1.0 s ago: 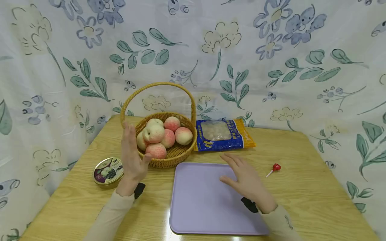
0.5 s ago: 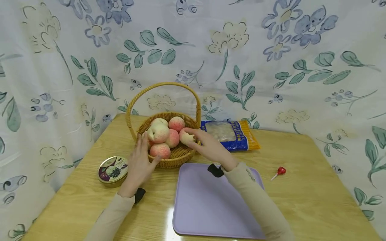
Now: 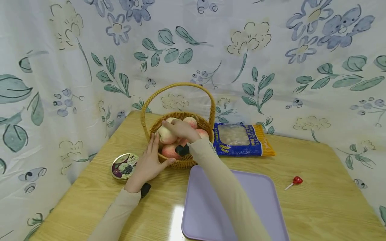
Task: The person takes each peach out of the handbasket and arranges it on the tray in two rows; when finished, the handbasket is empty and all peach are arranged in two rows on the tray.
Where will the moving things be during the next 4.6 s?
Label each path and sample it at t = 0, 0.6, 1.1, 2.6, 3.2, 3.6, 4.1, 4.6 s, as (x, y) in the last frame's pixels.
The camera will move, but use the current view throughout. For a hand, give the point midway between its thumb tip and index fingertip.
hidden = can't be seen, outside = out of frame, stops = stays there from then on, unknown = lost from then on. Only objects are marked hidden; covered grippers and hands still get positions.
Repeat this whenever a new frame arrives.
pink and cream peach: (166, 135) (190, 139) (216, 171) (206, 176) stops
pink and cream peach: (170, 151) (170, 151) (170, 151) (170, 151) (170, 151) (170, 150) (173, 147) (216, 145)
right hand: (161, 124) (184, 136) (208, 171) (200, 141) (171, 138) (161, 148) (164, 144) (210, 137)

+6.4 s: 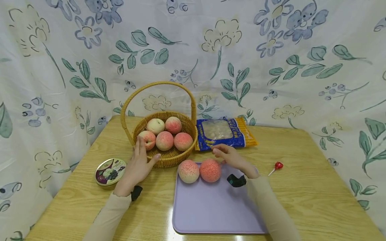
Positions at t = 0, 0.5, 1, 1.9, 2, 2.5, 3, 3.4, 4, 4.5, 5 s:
pink and cream peach: (165, 141) (165, 141) (165, 141) (163, 138) (164, 135) (199, 131) (235, 156) (231, 169) (232, 170) (227, 169) (227, 169)
right hand: (208, 149) (193, 127) (160, 124) (153, 133) (156, 129) (192, 124) (227, 149) (229, 162) (234, 166) (233, 156) (198, 127)

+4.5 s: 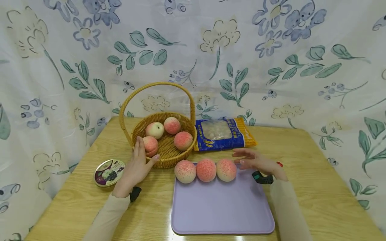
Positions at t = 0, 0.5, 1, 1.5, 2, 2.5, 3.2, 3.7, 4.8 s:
pink and cream peach: (183, 141) (183, 141) (183, 141) (173, 141) (174, 141) (188, 127) (238, 143) (250, 164) (248, 170)
right hand: (232, 157) (197, 128) (170, 127) (165, 137) (164, 140) (180, 121) (232, 136) (241, 157) (239, 163)

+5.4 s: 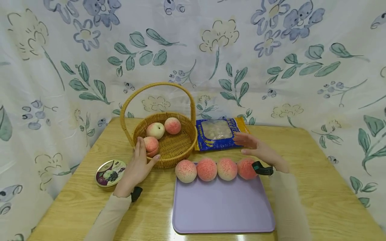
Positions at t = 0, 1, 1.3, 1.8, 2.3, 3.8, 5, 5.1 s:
pink and cream peach: (150, 146) (150, 146) (150, 146) (153, 150) (171, 142) (182, 192) (185, 191) (185, 191)
right hand: (233, 143) (157, 134) (145, 138) (142, 149) (159, 138) (168, 198) (156, 120) (155, 118)

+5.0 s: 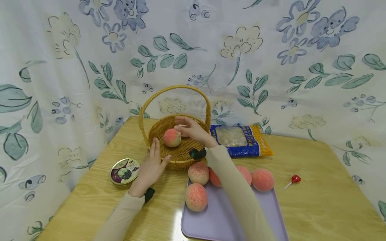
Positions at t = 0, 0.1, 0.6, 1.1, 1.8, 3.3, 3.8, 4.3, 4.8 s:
pink and cream peach: (172, 138) (172, 138) (171, 144) (176, 151) (202, 131) (223, 201) (220, 200) stops
right hand: (172, 122) (171, 120) (160, 130) (162, 148) (195, 121) (220, 185) (224, 186) (210, 145) (188, 111)

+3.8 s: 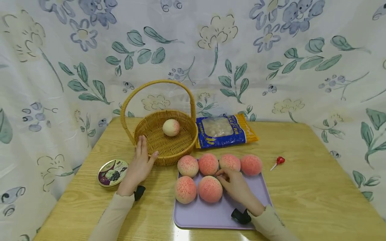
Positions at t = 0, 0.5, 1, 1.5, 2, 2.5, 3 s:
pink and cream peach: (171, 128) (171, 128) (171, 128) (168, 130) (163, 130) (185, 118) (235, 153)
right hand: (212, 177) (195, 138) (170, 107) (160, 121) (156, 129) (179, 115) (229, 148)

